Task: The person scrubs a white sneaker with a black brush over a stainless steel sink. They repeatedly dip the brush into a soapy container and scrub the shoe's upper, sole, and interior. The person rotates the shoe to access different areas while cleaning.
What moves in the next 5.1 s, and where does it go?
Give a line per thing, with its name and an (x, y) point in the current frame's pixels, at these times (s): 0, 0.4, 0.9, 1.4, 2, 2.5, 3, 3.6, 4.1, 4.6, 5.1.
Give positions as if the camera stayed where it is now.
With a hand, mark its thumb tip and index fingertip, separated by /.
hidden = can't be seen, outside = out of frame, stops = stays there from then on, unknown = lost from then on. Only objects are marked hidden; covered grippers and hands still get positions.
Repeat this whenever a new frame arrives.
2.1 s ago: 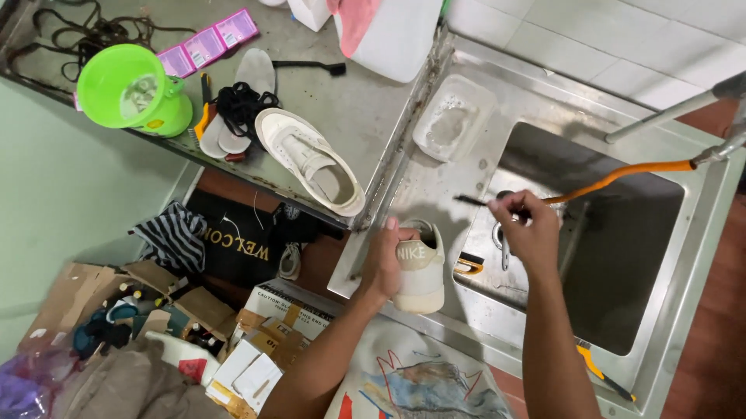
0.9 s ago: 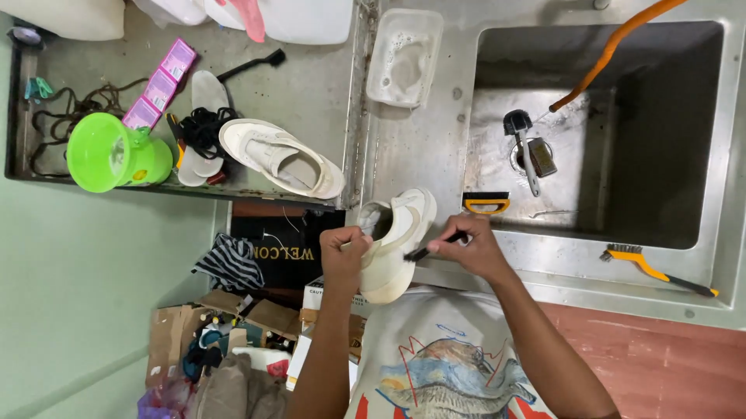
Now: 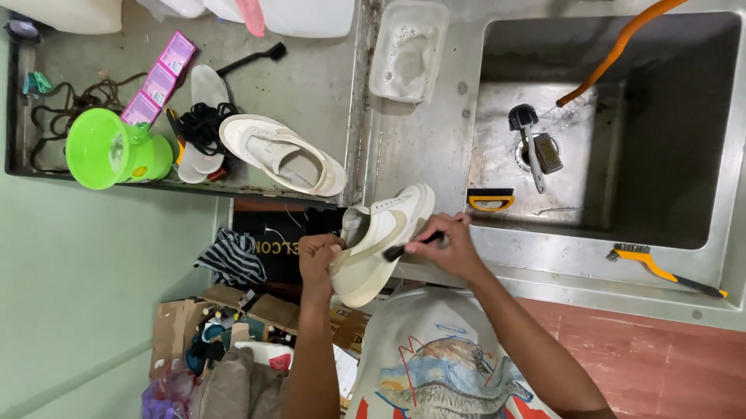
white Nike sneaker: (381, 243) (387, 245) (391, 249) (397, 252) (408, 250) (417, 256) (418, 252) (413, 250) (397, 245) (385, 240) (380, 237)
black scrubbing brush: (422, 241) (440, 224) (431, 234) (428, 233) (424, 273) (463, 254) (479, 228) (455, 273) (449, 250) (423, 244) (418, 244)
left hand: (343, 248)/(331, 264) (350, 249)/(342, 264) (360, 240)/(363, 266) (366, 243)/(366, 277) (352, 237)/(390, 269) (384, 219)/(413, 259) (385, 213)/(411, 257) (388, 210)/(401, 247) (368, 216)/(375, 250) (344, 217)/(347, 254) (336, 221)/(342, 255)
right hand: (412, 238)/(427, 233) (421, 231)/(432, 230) (414, 241)/(427, 238) (411, 244)/(424, 238) (412, 271)/(429, 261) (446, 257)/(470, 243) (455, 246)/(477, 234) (440, 267)/(459, 254) (436, 254)/(450, 247) (412, 250)/(425, 246) (408, 247)/(419, 247)

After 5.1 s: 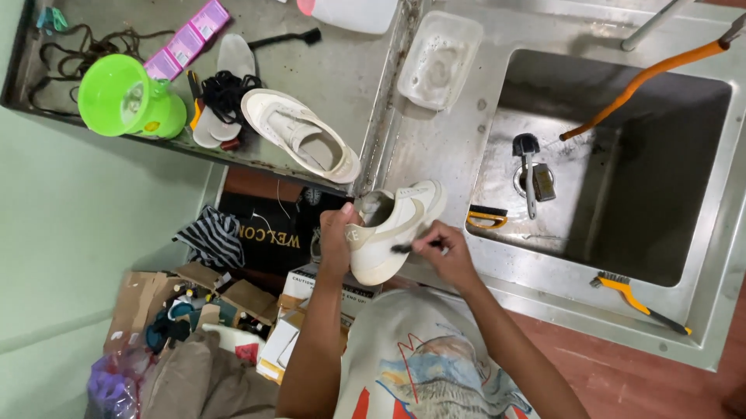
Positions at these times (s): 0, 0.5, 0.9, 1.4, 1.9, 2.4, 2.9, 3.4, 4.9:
white Nike sneaker: (392, 230) (389, 233) (386, 234) (384, 232) (381, 233) (379, 232) (382, 233) (376, 230) (375, 225)
black scrubbing brush: (424, 244) (448, 230) (419, 245) (411, 241) (497, 191) (472, 134) (448, 96) (468, 197) (448, 198)
left hand: (352, 208)/(351, 242) (350, 212)/(347, 246) (339, 211)/(336, 245) (331, 216)/(330, 250) (330, 222)/(325, 251) (334, 225)/(322, 247) (338, 225)/(332, 246) (336, 226)/(330, 238) (330, 215)/(317, 230)
right hand: (415, 246)/(424, 247) (430, 236)/(444, 238) (409, 238)/(420, 241) (402, 238)/(415, 239) (485, 191)/(489, 195) (481, 145)/(474, 131) (450, 92)/(451, 87) (466, 198)/(462, 191) (445, 196)/(449, 199)

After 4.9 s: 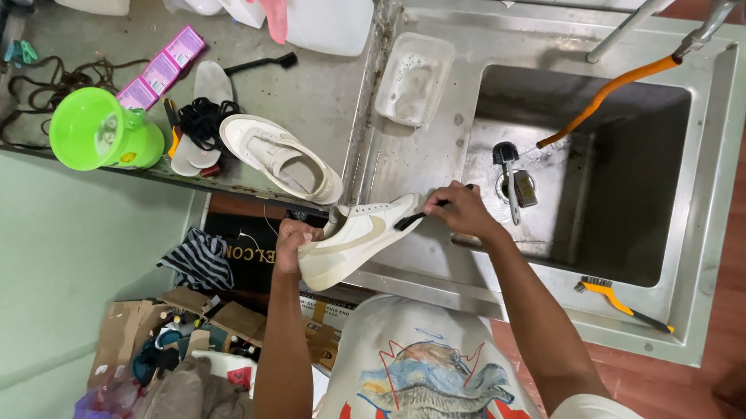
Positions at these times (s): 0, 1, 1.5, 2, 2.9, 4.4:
white Nike sneaker: (358, 241) (359, 240) (358, 238) (360, 237) (404, 252) (470, 304)
black scrubbing brush: (429, 209) (439, 204) (424, 219) (409, 229) (435, 280) (524, 292)
left hand: (312, 235)/(300, 250) (312, 234)/(298, 248) (313, 231)/(300, 246) (320, 229)/(304, 242) (384, 239)/(378, 257) (421, 275)/(461, 308)
right hand: (426, 208)/(430, 211) (439, 201)/(438, 203) (422, 214)/(425, 216) (407, 223)/(409, 226) (433, 270)/(440, 277) (517, 290)/(527, 294)

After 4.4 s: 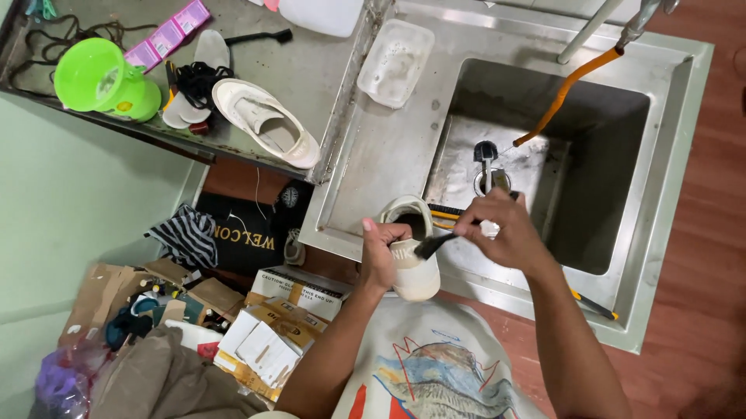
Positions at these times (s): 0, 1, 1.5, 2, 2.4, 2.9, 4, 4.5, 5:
white Nike sneaker: (411, 249) (413, 249) (387, 212) (369, 200) (366, 179) (363, 160) (401, 175) stops
black scrubbing brush: (457, 235) (455, 227) (484, 201) (437, 117) (400, 64) (424, 100) (452, 197) (468, 202) (476, 204)
left hand: (368, 216)/(405, 256) (365, 213)/(402, 250) (381, 215)/(374, 206) (321, 198)/(353, 198) (337, 197)/(352, 183) (350, 169)/(366, 158) (395, 185)/(402, 199) (402, 190)/(405, 205) (400, 184)/(406, 193)
right hand: (450, 232)/(460, 238) (454, 220)/(460, 226) (489, 207)/(481, 210) (446, 123)/(443, 118) (412, 71)/(399, 58) (442, 105)/(437, 102) (437, 197)/(471, 186) (452, 202)/(485, 198) (460, 205)/(491, 200)

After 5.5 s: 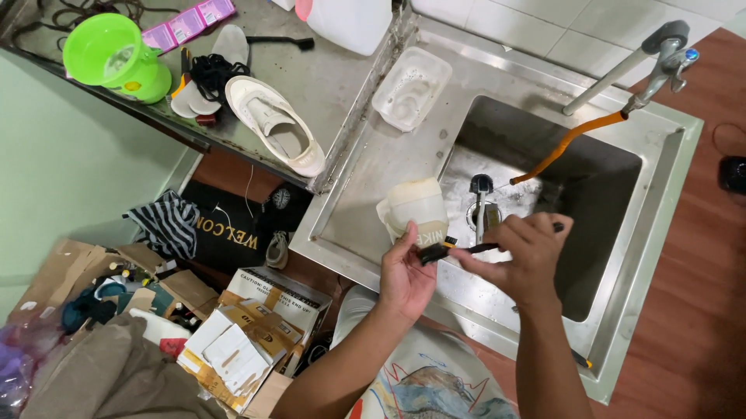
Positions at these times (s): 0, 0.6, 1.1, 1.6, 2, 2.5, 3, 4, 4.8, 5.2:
white Nike sneaker: (415, 213) (411, 212) (408, 214) (408, 218) (417, 218) (419, 218) (415, 207) (420, 206) (405, 214) (394, 215)
black scrubbing brush: (480, 247) (483, 238) (468, 245) (464, 251) (484, 239) (475, 246) (492, 259) (490, 239) (486, 228) (446, 239)
left hand: (410, 223)/(411, 232) (405, 221)/(407, 227) (399, 223)/(406, 218) (395, 224)/(403, 221) (409, 231)/(416, 233) (407, 227)/(417, 224) (403, 217)/(415, 215) (409, 217)/(417, 215) (388, 221)/(398, 217) (373, 220)/(386, 215)
right hand: (463, 242)/(495, 241) (461, 240)/(491, 239) (449, 242)/(480, 241) (448, 244)/(477, 242) (452, 242)/(484, 240) (455, 243)/(484, 238) (467, 249)/(494, 255) (469, 235)/(497, 237) (461, 233)/(483, 234) (432, 236)/(452, 237)

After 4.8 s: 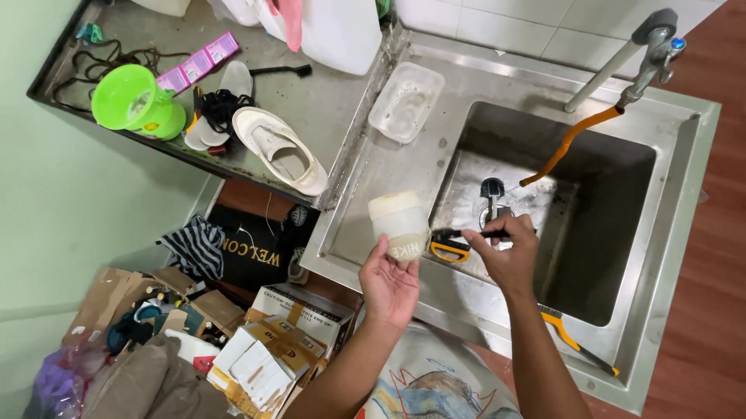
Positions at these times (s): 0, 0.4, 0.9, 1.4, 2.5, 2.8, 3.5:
white Nike sneaker: (399, 226) (387, 228) (376, 232) (378, 240) (403, 237) (409, 241) (484, 218)
black scrubbing brush: (481, 234) (442, 248) (424, 246) (411, 256) (455, 231) (465, 227) (513, 300)
left hand: (382, 234)/(392, 230) (366, 234)/(379, 228) (347, 241)/(362, 237) (344, 248)/(358, 240) (381, 247)/(394, 241) (389, 245)/(405, 243) (459, 203)/(471, 208)
right hand: (456, 241)/(478, 240) (428, 245)/(449, 245) (410, 244)/(430, 244) (402, 249)/(422, 245) (424, 236)/(455, 229) (439, 233)/(466, 228) (504, 302)/(503, 298)

